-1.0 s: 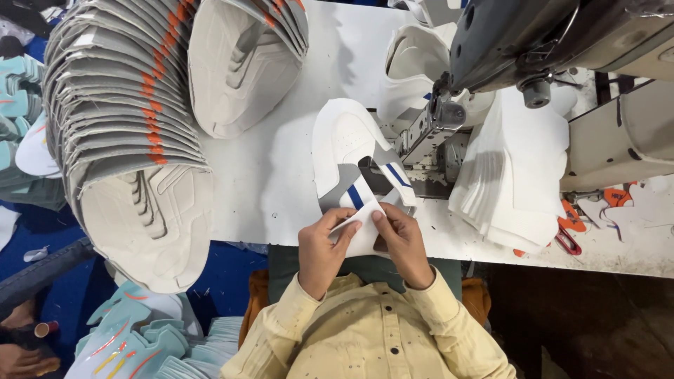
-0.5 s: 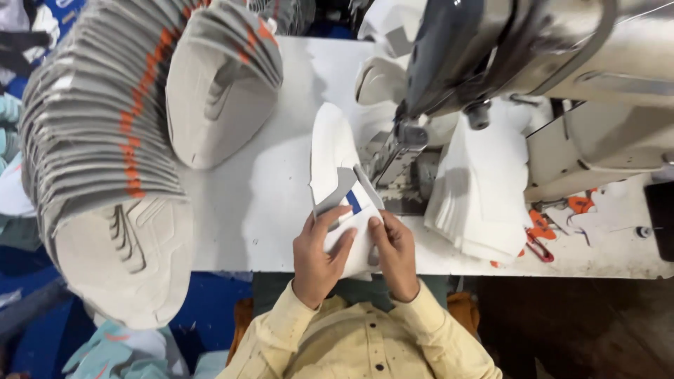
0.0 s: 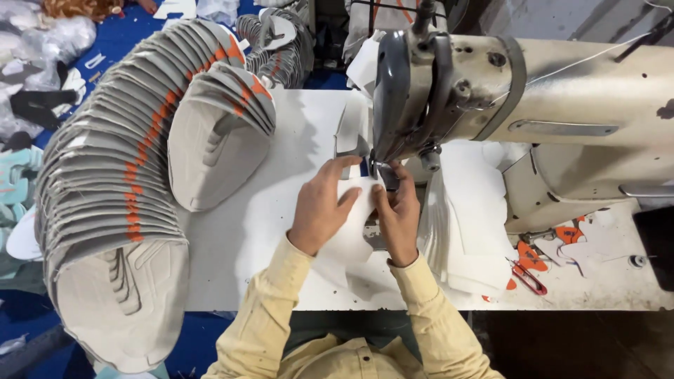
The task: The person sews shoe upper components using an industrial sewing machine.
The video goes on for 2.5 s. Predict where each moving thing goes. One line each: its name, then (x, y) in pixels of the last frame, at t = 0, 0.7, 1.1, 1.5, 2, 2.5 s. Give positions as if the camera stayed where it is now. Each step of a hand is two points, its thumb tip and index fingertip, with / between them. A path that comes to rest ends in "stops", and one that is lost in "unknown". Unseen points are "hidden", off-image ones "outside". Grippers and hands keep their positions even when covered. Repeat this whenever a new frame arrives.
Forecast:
white shoe upper with grey and blue stripes: (353, 147) (339, 141) (343, 142) (343, 144) (340, 146) (329, 182)
white fabric lining piece: (356, 230) (339, 222) (331, 227) (334, 225) (343, 212) (373, 244)
left hand: (358, 190)/(355, 159) (345, 187)/(344, 180) (344, 185)/(343, 177) (346, 187)/(343, 179) (347, 175)/(341, 170) (352, 212)/(347, 204)
right hand: (377, 185)/(391, 163) (639, 172)/(637, 154) (620, 207)/outside (605, 214)/(662, 182) (387, 244)/(376, 226) (402, 236)/(400, 229)

